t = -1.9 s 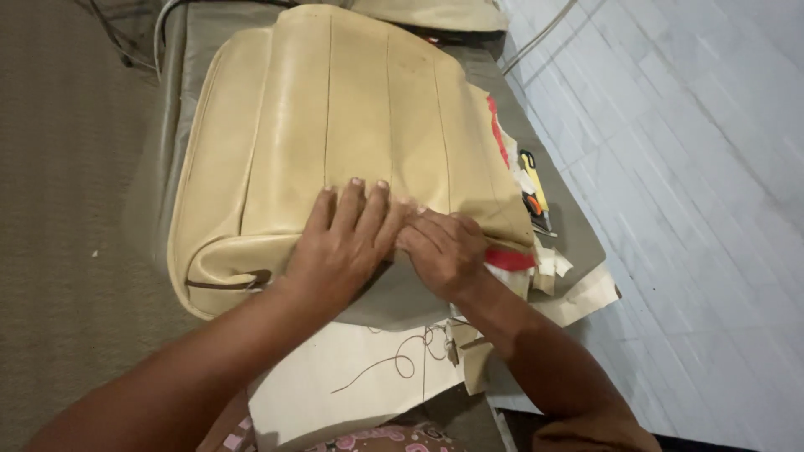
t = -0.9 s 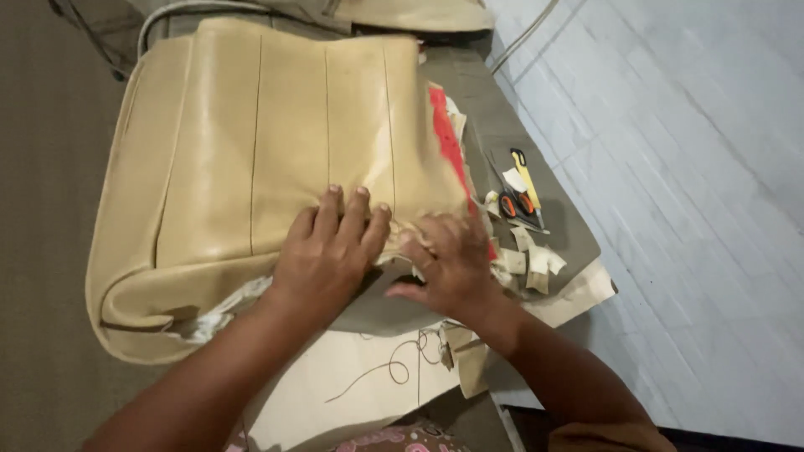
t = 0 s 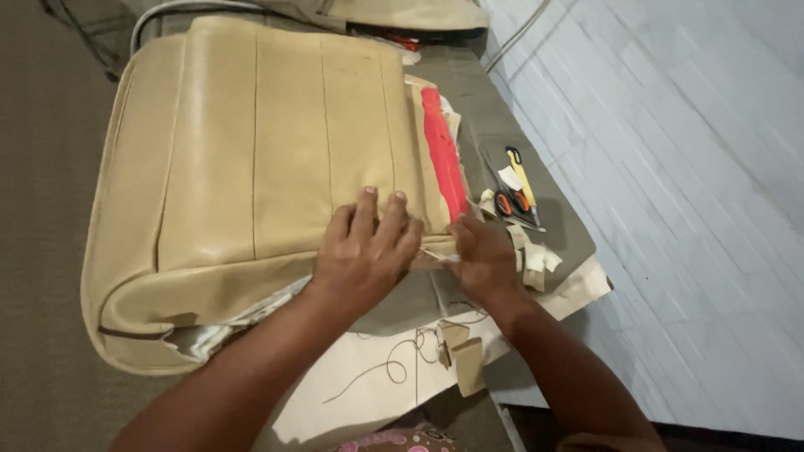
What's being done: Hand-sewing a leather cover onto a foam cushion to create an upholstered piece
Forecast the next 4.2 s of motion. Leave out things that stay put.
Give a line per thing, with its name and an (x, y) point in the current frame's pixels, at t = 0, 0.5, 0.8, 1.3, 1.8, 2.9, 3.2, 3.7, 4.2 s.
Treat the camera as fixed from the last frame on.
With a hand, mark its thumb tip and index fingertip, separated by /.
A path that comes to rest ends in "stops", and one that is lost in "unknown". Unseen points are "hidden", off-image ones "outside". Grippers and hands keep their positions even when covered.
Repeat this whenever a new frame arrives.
tan leather-covered cushion: (281, 178) (282, 175) (284, 180) (294, 163) (324, 120) (318, 132) (321, 145) (318, 141) (312, 139)
needle with brown thread: (401, 364) (401, 364) (401, 364) (401, 364) (401, 364) (401, 364) (407, 366) (406, 378) (425, 365)
left hand: (412, 227)/(413, 219) (443, 262)/(433, 194) (391, 286)/(388, 214) (292, 229)/(248, 169) (290, 112)/(304, 80) (319, 264)/(329, 236) (324, 262)/(333, 235) stops
right hand: (436, 263)/(451, 226) (430, 275)/(435, 205) (447, 227)/(440, 205) (455, 202)/(475, 166) (358, 311)/(352, 286) (465, 315)/(461, 299) (433, 327)/(428, 323) (429, 393)/(432, 394) (422, 393)/(438, 397)

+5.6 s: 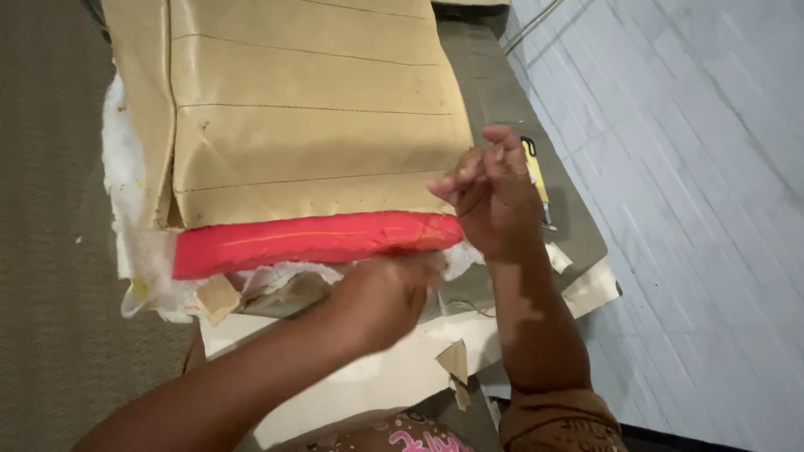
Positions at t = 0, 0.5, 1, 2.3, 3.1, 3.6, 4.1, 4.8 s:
needle with brown thread: (433, 232) (370, 228) (403, 216) (398, 212) (355, 214) (357, 308) (369, 227) (383, 345)
left hand: (423, 283)/(442, 286) (321, 236)/(323, 224) (380, 207)/(382, 240) (364, 215)/(385, 230) (368, 215)/(385, 241) (366, 209)/(394, 223) (341, 212)/(353, 239) (356, 217)/(367, 231)
right hand: (494, 154)/(491, 132) (386, 207)/(386, 198) (411, 215)/(411, 214) (408, 209)/(403, 206) (368, 215)/(367, 199) (313, 425)/(310, 427) (368, 220)/(376, 218) (404, 211)/(422, 223)

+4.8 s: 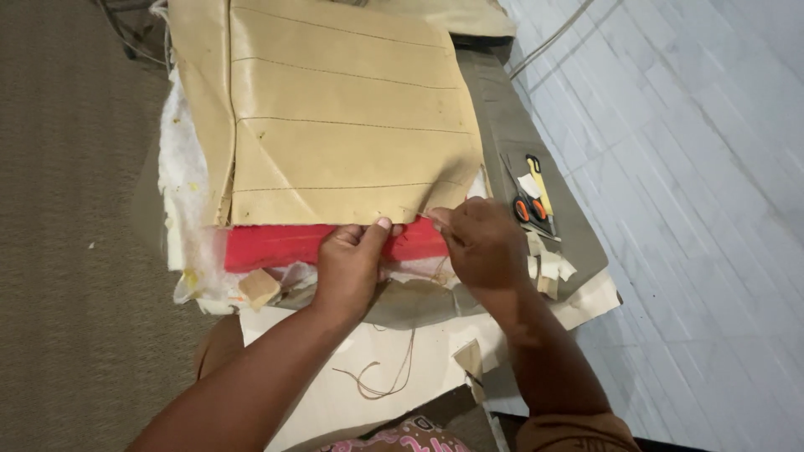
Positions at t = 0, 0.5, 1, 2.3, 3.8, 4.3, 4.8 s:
needle with brown thread: (411, 339) (412, 333) (414, 325) (376, 304) (398, 333) stops
left hand: (388, 222)/(396, 235) (384, 223)/(393, 235) (375, 222)/(386, 230) (376, 217)/(395, 232) (357, 225)/(356, 232) (344, 213)/(346, 240) (355, 212)/(361, 217)
right hand: (430, 218)/(446, 229) (425, 213)/(443, 228) (412, 210)/(407, 206) outside/(353, 441) (404, 215)/(397, 215) (386, 211)/(374, 207) (376, 208)/(367, 205)

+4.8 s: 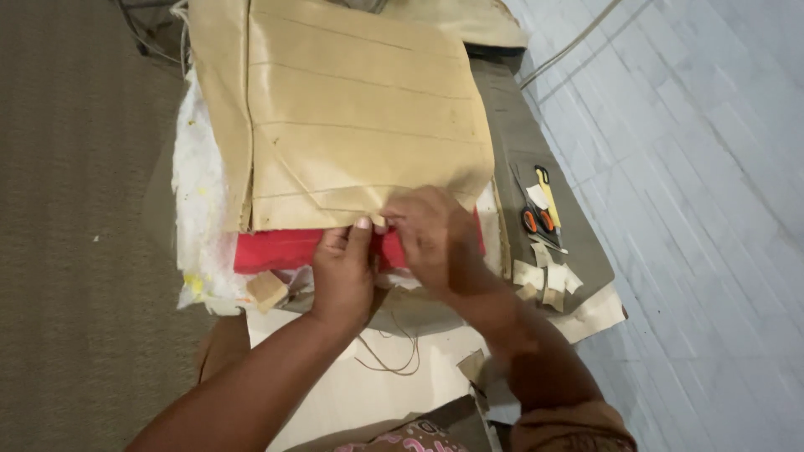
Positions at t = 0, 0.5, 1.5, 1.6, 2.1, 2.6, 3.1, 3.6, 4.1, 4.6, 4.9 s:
needle with brown thread: (407, 342) (368, 301) (389, 370) (400, 364) (409, 354) (409, 353) (411, 353) (371, 366) (365, 235) (402, 360) (423, 360)
left hand: (368, 217)/(374, 222) (366, 215)/(365, 250) (346, 218)/(366, 243) (382, 225)/(380, 251) (385, 231)/(388, 251) (358, 222)/(364, 250) (356, 215)/(377, 238) (361, 214)/(370, 238) (332, 218)/(359, 249) (391, 230)/(389, 251) (408, 233)/(405, 252)
right hand: (391, 214)/(382, 211) (374, 419)/(357, 423) (398, 380)/(389, 353) (417, 287)/(404, 290) (430, 232)/(425, 236) (411, 223)/(403, 219) (391, 214)/(387, 213) (330, 307)/(316, 303) (354, 245)/(378, 226) (433, 299)/(419, 309) (450, 230)/(461, 240)

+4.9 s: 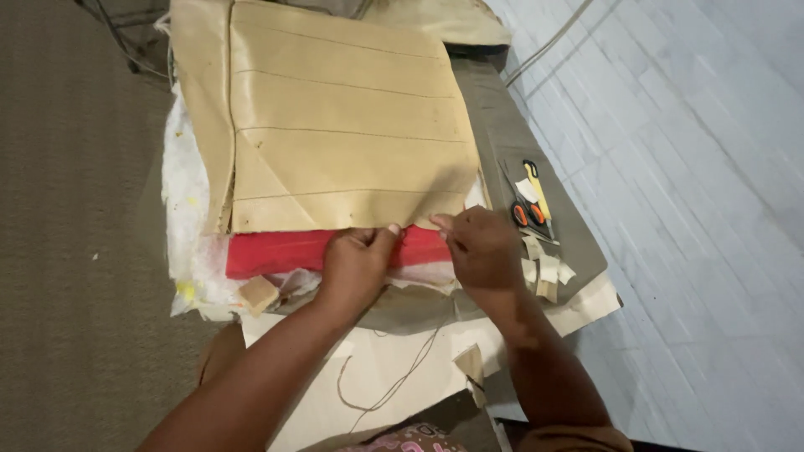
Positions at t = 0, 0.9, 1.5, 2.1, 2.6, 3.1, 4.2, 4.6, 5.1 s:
needle with brown thread: (418, 358) (423, 351) (424, 350) (401, 359) (393, 234) (381, 378) (403, 353) stops
left hand: (398, 232)/(396, 252) (396, 222)/(401, 249) (384, 231)/(388, 255) (391, 230)/(390, 250) (383, 236)/(381, 255) (382, 236)/(381, 257) (383, 233)/(381, 252) (382, 235)/(379, 251) (365, 224)/(368, 247)
right hand: (439, 228)/(450, 236) (441, 226)/(432, 224) (429, 220)/(425, 216) (351, 271)/(350, 271) (390, 244)/(411, 231) (398, 401)/(392, 378) (443, 226)/(430, 231) (421, 223)/(407, 226) (404, 217)/(396, 215)

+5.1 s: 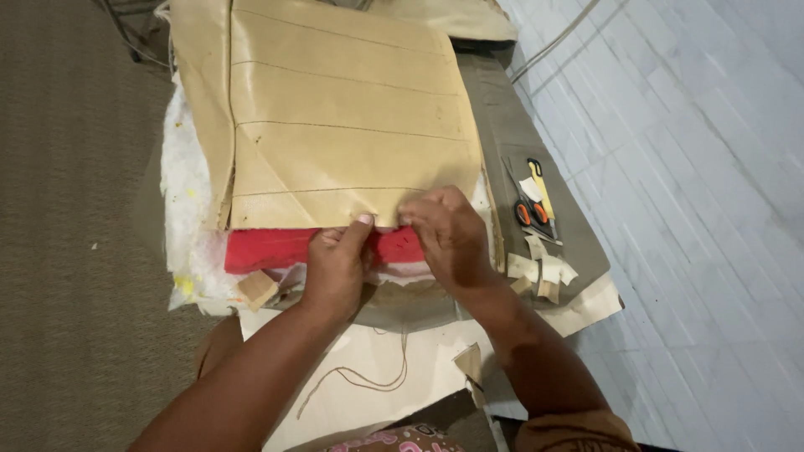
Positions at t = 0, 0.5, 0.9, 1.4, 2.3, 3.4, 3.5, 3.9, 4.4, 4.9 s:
needle with brown thread: (404, 352) (407, 351) (368, 284) (375, 223) (385, 338) (385, 341) (386, 340) (384, 342) (379, 353) (354, 233)
left hand: (368, 221)/(370, 244) (365, 220)/(370, 251) (362, 214)/(369, 264) (332, 207)/(366, 247) (374, 228)/(377, 240) (341, 219)/(354, 244) (341, 218)/(351, 243) (339, 218)/(351, 239) (334, 220)/(349, 237) (304, 208)/(351, 244)
right hand: (407, 214)/(399, 212) (398, 213)/(390, 202) (331, 361)/(328, 371) (364, 231)/(385, 218) (424, 223)/(416, 227) (415, 217)/(398, 216) (411, 218)/(394, 218) (400, 215)/(389, 212) (326, 234)/(331, 235) (372, 285)/(372, 276)

